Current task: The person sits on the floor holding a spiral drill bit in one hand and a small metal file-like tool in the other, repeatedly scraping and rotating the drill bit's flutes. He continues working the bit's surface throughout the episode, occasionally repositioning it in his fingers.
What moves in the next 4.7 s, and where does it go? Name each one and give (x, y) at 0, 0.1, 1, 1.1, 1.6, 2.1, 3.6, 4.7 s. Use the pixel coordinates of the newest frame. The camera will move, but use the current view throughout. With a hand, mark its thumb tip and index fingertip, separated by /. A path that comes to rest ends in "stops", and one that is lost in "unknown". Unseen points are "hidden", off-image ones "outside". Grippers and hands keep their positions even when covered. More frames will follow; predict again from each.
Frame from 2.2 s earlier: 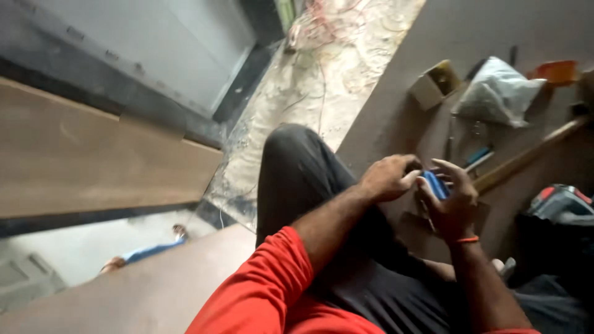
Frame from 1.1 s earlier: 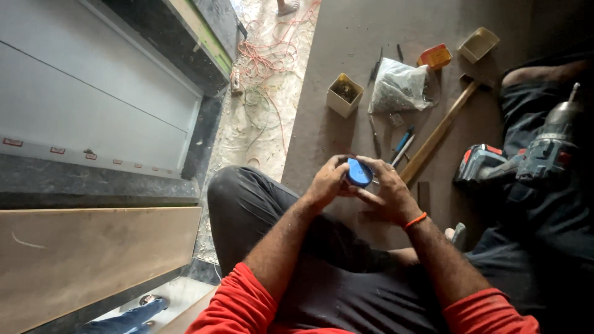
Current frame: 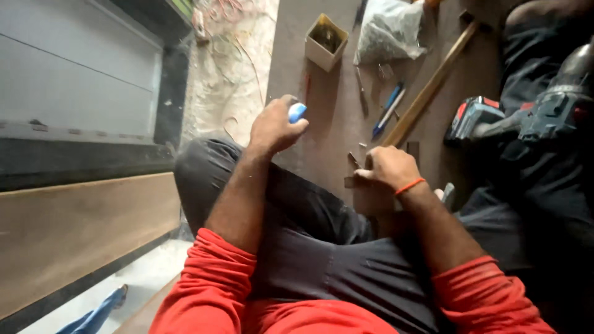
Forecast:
blue and white tape measure: (296, 112) (311, 123) (322, 155) stops
spiral drill bit: (354, 161) (354, 161) (340, 134) (332, 122) (329, 110) (345, 142) hidden (332, 108)
left hand: (304, 117)/(295, 98) (314, 133)/(304, 110) (340, 135)/(337, 130) (335, 125)/(331, 122) (330, 109)/(325, 103) (345, 146)/(342, 136) (325, 125)/(329, 116) (339, 119)/(330, 115)
right hand: (357, 175)/(370, 169) (356, 175)/(369, 170) (343, 154)/(339, 141) (351, 147)/(350, 136) (361, 148)/(368, 145) (355, 141)/(355, 135) (360, 127)/(364, 120) (361, 120)/(367, 104)

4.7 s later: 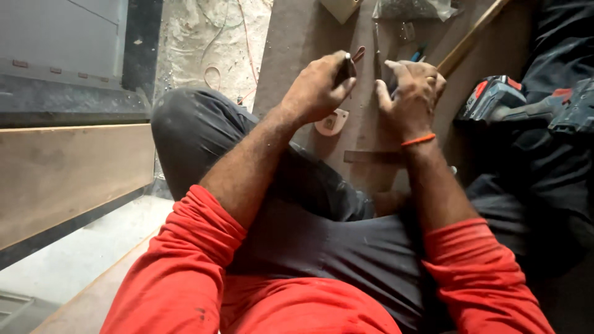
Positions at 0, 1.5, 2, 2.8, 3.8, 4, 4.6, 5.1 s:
spiral drill bit: (348, 65) (352, 81) stops
small metal file: (378, 54) (416, 108) (414, 92) hidden hidden hidden (375, 98) hidden
left hand: (355, 79)/(346, 72) (357, 89)/(357, 79) (355, 90)/(358, 80) (357, 91)/(356, 83) (356, 90)/(349, 84) stops
right hand: (377, 85)/(387, 66) (391, 100)/(378, 112) (398, 93)/(394, 86) (437, 89)/(448, 81) (421, 88)/(409, 96) (543, 140)/(518, 97) (377, 116)/(377, 125) (375, 108)/(372, 114)

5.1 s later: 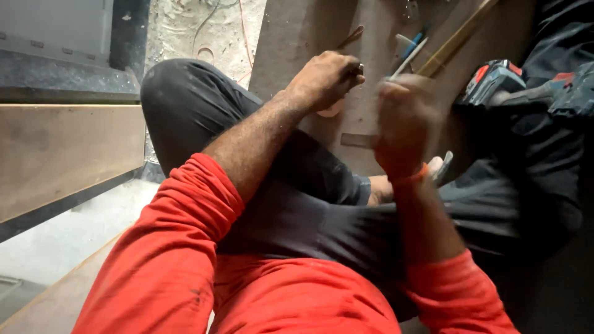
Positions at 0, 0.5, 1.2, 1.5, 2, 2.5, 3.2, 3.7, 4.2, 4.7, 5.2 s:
spiral drill bit: (357, 69) (357, 71) (345, 78) (348, 75) (352, 70) (355, 69) (370, 65) (363, 65) (361, 69) (364, 66) (359, 70)
small metal file: hidden hidden (377, 85) (372, 80) (364, 70) (371, 74) (459, 75) (472, 113) hidden hidden hidden
left hand: (364, 79)/(355, 77) (361, 83)/(354, 78) (363, 81)/(353, 78) (364, 81)/(351, 75) (363, 76)/(346, 78) (364, 79)/(347, 77) (364, 77)/(356, 66) (363, 71)/(359, 65) (365, 72)/(366, 63) stops
right hand: (381, 97)/(377, 104) (419, 100)/(418, 99) (389, 100)/(383, 124) (462, 102)/(435, 100) (373, 97)/(362, 109) (382, 95)/(368, 106) (423, 101)/(405, 108) (417, 115)/(408, 107) (405, 102)/(396, 97) (403, 116)/(397, 106) (390, 112)/(381, 112)

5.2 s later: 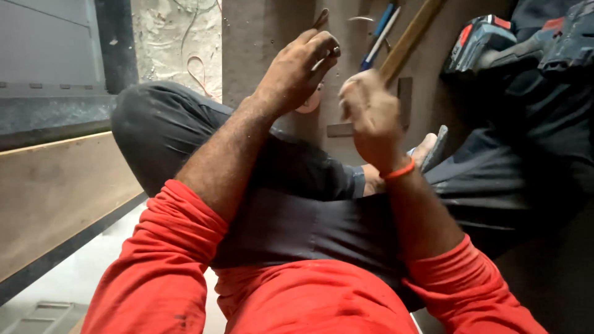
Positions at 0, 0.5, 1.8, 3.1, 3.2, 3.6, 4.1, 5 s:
small metal file: hidden (334, 61) (346, 64) (349, 46) (339, 52) (343, 47) (332, 53) (339, 60)
right hand: (360, 96)/(353, 97) (353, 96)/(345, 105) (357, 91)/(350, 98) (344, 88)/(341, 99) (338, 92)/(335, 105) (344, 84)/(337, 92) (340, 94)/(334, 102) (343, 97)/(337, 109)

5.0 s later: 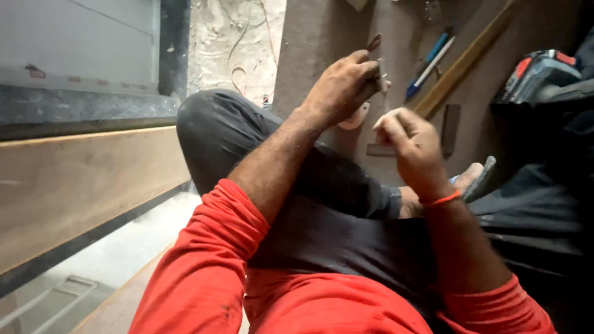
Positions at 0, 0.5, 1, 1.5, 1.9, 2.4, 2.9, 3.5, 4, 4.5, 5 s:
spiral drill bit: (381, 81) (383, 74) (378, 70) (379, 64) (375, 67) (379, 72) (377, 81) (379, 80) stops
small metal file: (384, 85) (380, 85) (393, 66) (401, 63) (408, 61) (417, 58) (409, 83) (394, 81) stops
right hand: (384, 121)/(376, 131) (389, 118)/(381, 125) (398, 112)/(386, 122) (409, 109)/(396, 112) (404, 109)/(389, 115) (404, 108)/(388, 122) (402, 109)/(393, 106) (396, 109)/(383, 114) stops

